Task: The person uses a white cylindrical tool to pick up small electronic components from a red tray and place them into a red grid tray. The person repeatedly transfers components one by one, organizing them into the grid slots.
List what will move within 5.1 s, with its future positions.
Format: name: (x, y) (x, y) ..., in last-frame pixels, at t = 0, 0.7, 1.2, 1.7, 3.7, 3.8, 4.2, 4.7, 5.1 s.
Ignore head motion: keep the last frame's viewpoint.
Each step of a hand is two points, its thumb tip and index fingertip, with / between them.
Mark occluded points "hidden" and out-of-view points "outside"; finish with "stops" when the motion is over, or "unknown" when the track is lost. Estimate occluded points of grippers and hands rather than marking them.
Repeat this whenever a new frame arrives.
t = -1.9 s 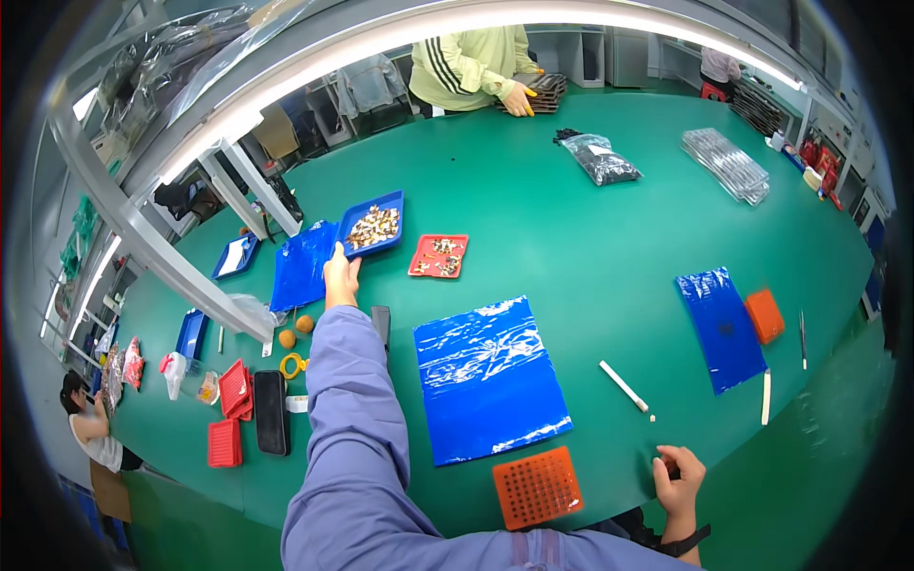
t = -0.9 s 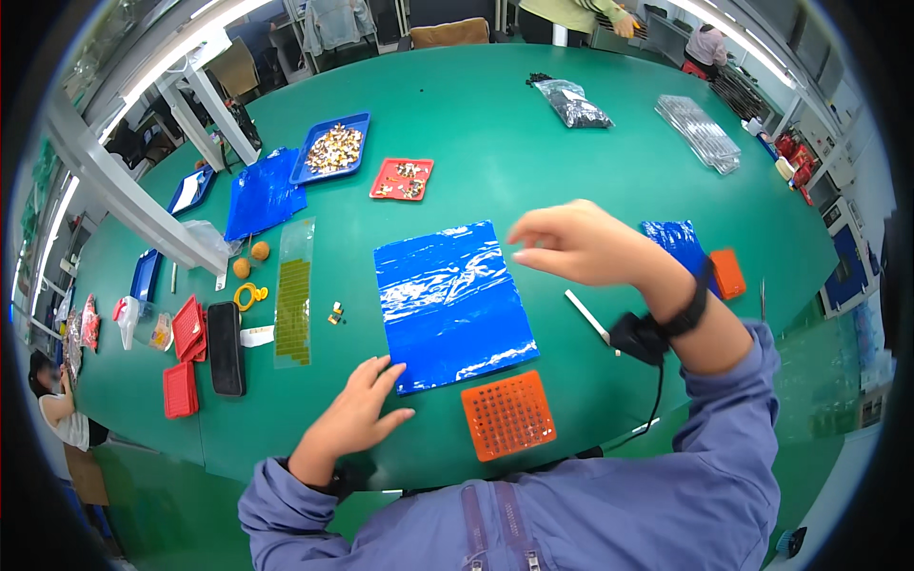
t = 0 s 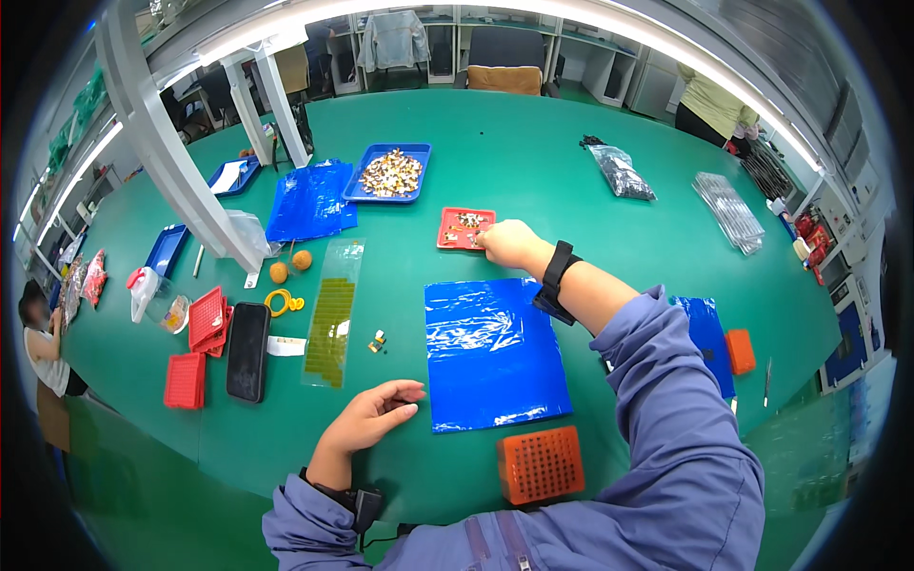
red tray of components: (466, 228) (432, 330) (414, 364) (408, 369) (349, 403) (350, 403) (309, 409) stops
bunch of small electronic components: hidden (457, 340) (435, 378) (433, 382) (409, 431) (409, 431) (413, 425) (419, 436) (419, 436)
left hand: (411, 409)/(421, 388) (399, 377)/(378, 332) (401, 393)/(390, 354) (393, 392)/(389, 377) (339, 431)/(335, 420) (338, 431)/(333, 420) (300, 435)/(295, 424) (291, 427)/(288, 416) (407, 439)/(405, 426)
right hand: (493, 250)/(489, 247) (492, 361)/(488, 351) (468, 392)/(466, 388) (469, 399)/(470, 394) (427, 432)/(405, 430) (429, 433)/(408, 431) (452, 415)/(428, 407) (470, 408)/(436, 392) (596, 384)/(578, 353)

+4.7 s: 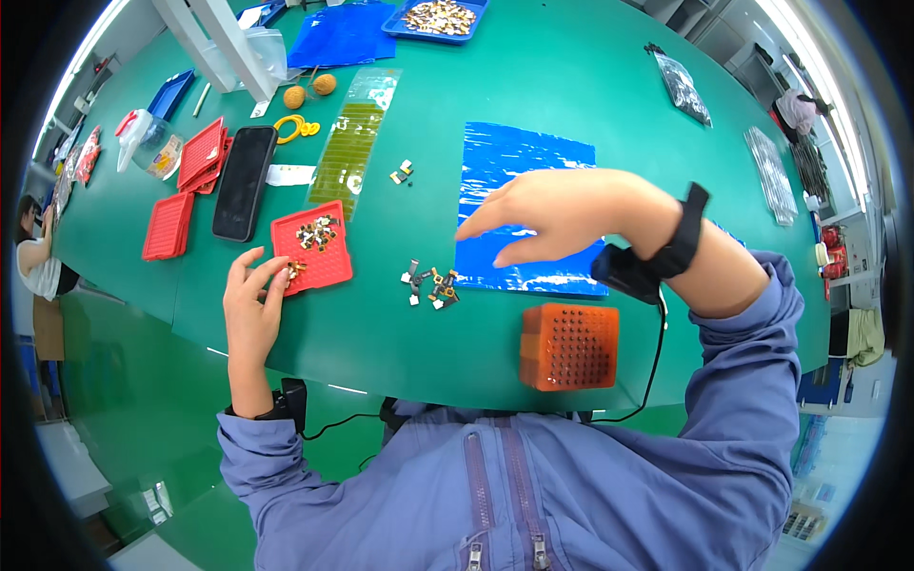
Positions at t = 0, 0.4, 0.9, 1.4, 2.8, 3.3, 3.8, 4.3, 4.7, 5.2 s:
white cylindrical tool: hidden (658, 280) (653, 278) (669, 266) (628, 368) (684, 314) (702, 252) (704, 229) (709, 237) (738, 258)
stack of orange grid trays: (570, 347) (570, 347) (570, 347) (570, 347) (587, 337) (653, 292) (673, 227) (681, 200) stops
left hand: (281, 274)/(279, 260) (419, 294)/(420, 277) (407, 269)/(407, 267) (455, 291)/(459, 274) (568, 410)/(560, 320) (649, 345)/(647, 283) (680, 243)/(671, 227) (697, 221)/(686, 198) (656, 225)/(648, 164) (164, 212)/(145, 216)
right hand: (507, 262)/(467, 238) (647, 271)/(634, 231) (659, 300)/(665, 279) (668, 278)/(670, 279) (621, 356)/(607, 320) (680, 297)/(661, 276) (699, 234)/(683, 225) (709, 215)/(698, 208) (717, 223)/(699, 209) (747, 246)/(734, 228)

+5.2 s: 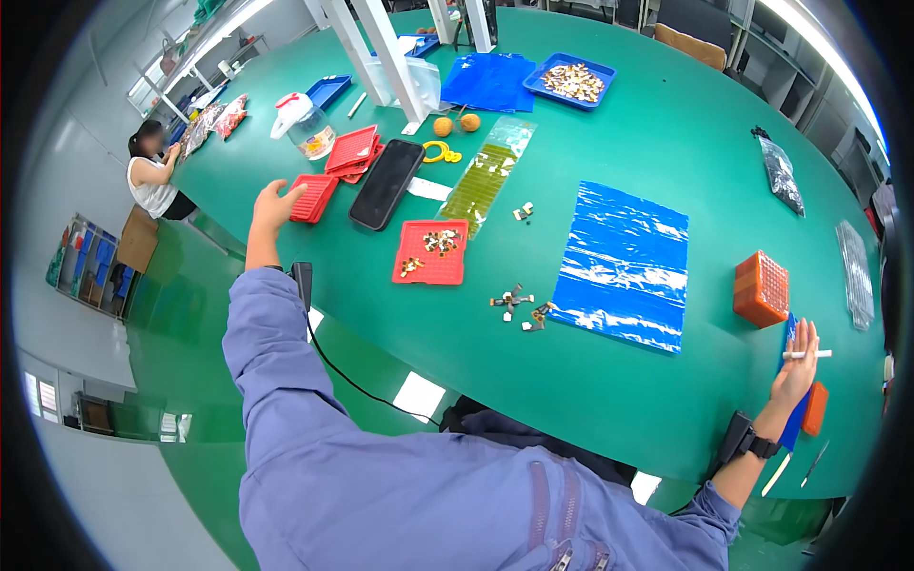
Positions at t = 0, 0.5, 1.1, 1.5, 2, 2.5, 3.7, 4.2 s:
white cylindrical tool: (807, 354) (807, 364) (802, 361) (797, 342) (770, 336) (659, 336) (665, 363) (687, 354)
red grid tray: (310, 196) (311, 194) (296, 170) (593, 403) (613, 404) stops
left hand: (307, 184)/(287, 182) (316, 200)/(296, 198) (306, 189)/(283, 165) (557, 439)/(597, 396) (531, 318)/(531, 304) (507, 308)/(507, 304) (530, 321)/(536, 296) (630, 340)/(627, 329)
right hand: (817, 341)/(809, 322) (814, 349)/(806, 333) (808, 344)/(799, 329) (798, 333)/(786, 314) (762, 331)/(752, 318) (656, 343)/(652, 321) (661, 373)/(665, 368) (695, 360)/(681, 345)

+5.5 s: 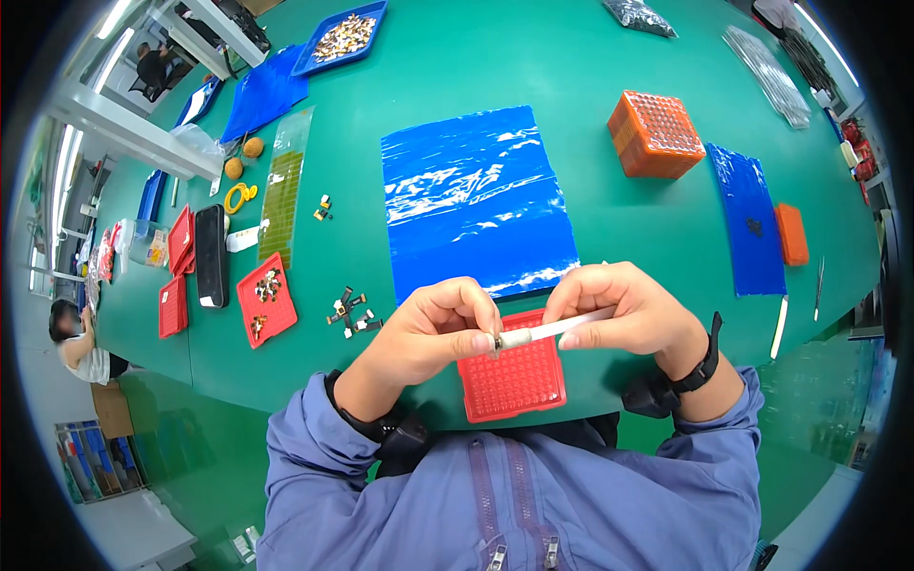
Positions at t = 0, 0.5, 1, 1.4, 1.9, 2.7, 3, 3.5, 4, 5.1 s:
white cylindrical tool: (557, 327) (554, 337) (549, 341) (550, 341) (555, 343) (551, 305) (553, 294) (622, 248) (611, 273) (541, 301)
small flex-cable component: (497, 341) (496, 352) (498, 354) (497, 355) (504, 359) (512, 369) (510, 369) (501, 357) (411, 244) (419, 208)
left hand: (487, 341)/(482, 333) (491, 352)/(486, 344) (489, 354)/(485, 344) (490, 358)/(484, 346) (495, 361)/(489, 350) (499, 381)/(502, 371) (497, 380)/(501, 370) (490, 359)/(491, 349) (410, 247)/(405, 248) (360, 328)/(357, 313)
right hand: (564, 332)/(549, 330) (561, 331)/(549, 338) (555, 345)/(550, 344) (555, 338)/(558, 351) (555, 358)/(558, 344) (550, 314)/(550, 305) (554, 300)/(550, 291) (609, 265)/(607, 258) (613, 292)/(608, 283) (542, 317)/(534, 307)

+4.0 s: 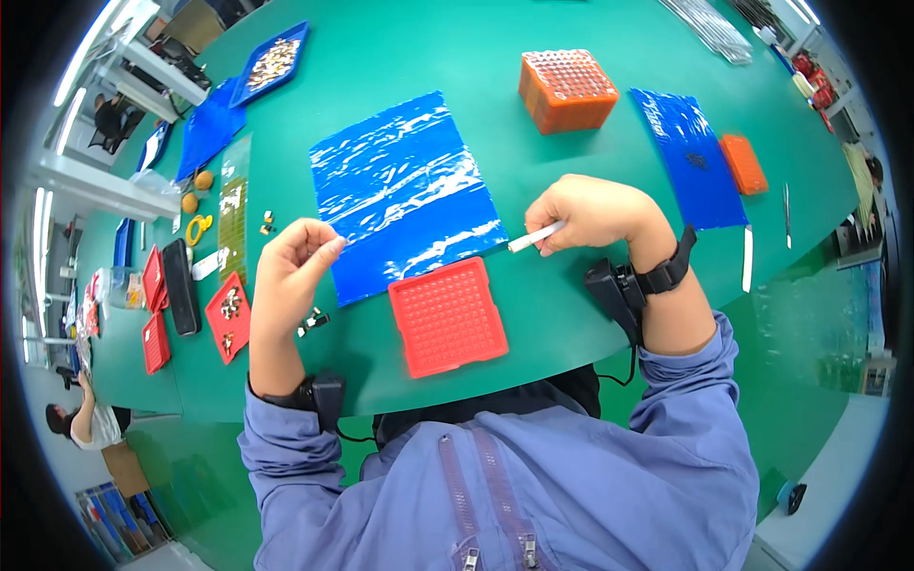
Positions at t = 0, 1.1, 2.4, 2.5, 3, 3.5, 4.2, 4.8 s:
white cylindrical tool: (543, 233) (463, 269) (461, 297) (460, 296) (482, 307) (504, 289) (507, 299) (510, 294)
small flex-cable component: (341, 240) (347, 206) stops
left hand: (339, 242)/(336, 244) (316, 328)/(310, 315) (394, 295)/(392, 289) (398, 302)/(395, 294) (432, 321)/(427, 315) (451, 308)/(450, 300) (460, 328)/(458, 317) (455, 322)/(453, 310)
right hand: (548, 251)/(543, 243) (464, 283)/(460, 277) (464, 298)/(471, 306) (463, 301)/(471, 306) (485, 299)/(497, 314) (514, 293)/(514, 296) (507, 292)/(506, 303) (510, 288)/(502, 295)

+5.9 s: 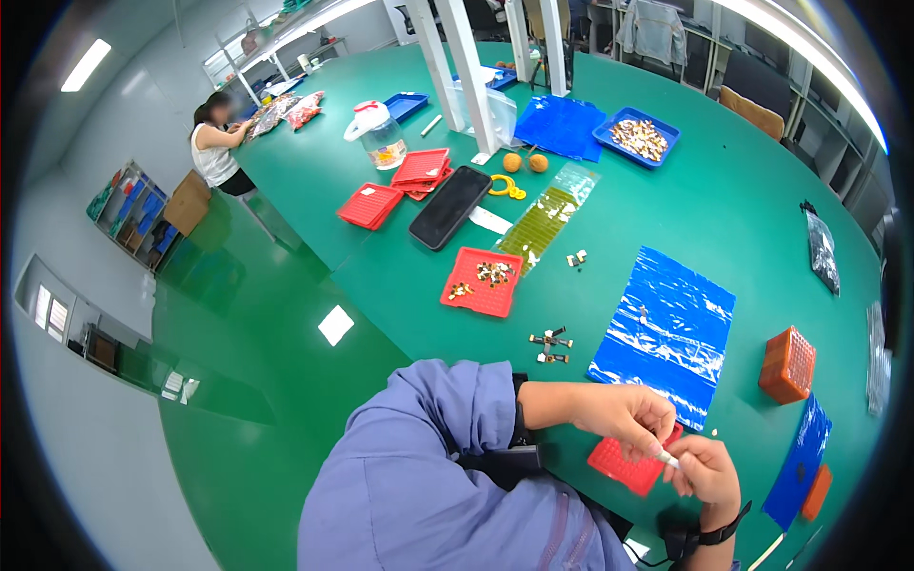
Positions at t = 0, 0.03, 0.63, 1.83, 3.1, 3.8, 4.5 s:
white cylindrical tool: (673, 461) (676, 464) (678, 445) (679, 435) (678, 434) (675, 435) (685, 432)
small flex-cable component: hidden hidden (636, 450) (637, 447) (634, 314) stops
left hand: (657, 453)/(655, 446) (657, 453)/(654, 446) (628, 454)/(634, 447) (624, 457)/(633, 445) (579, 333)/(591, 318) (534, 351)/(543, 342) (657, 407)/(659, 405)
right hand: (674, 462)/(668, 466) (673, 467)/(668, 469) (668, 450)/(673, 451) (676, 438)/(678, 441) (675, 437)/(677, 437) (672, 439)/(675, 440) (694, 431)/(674, 441)

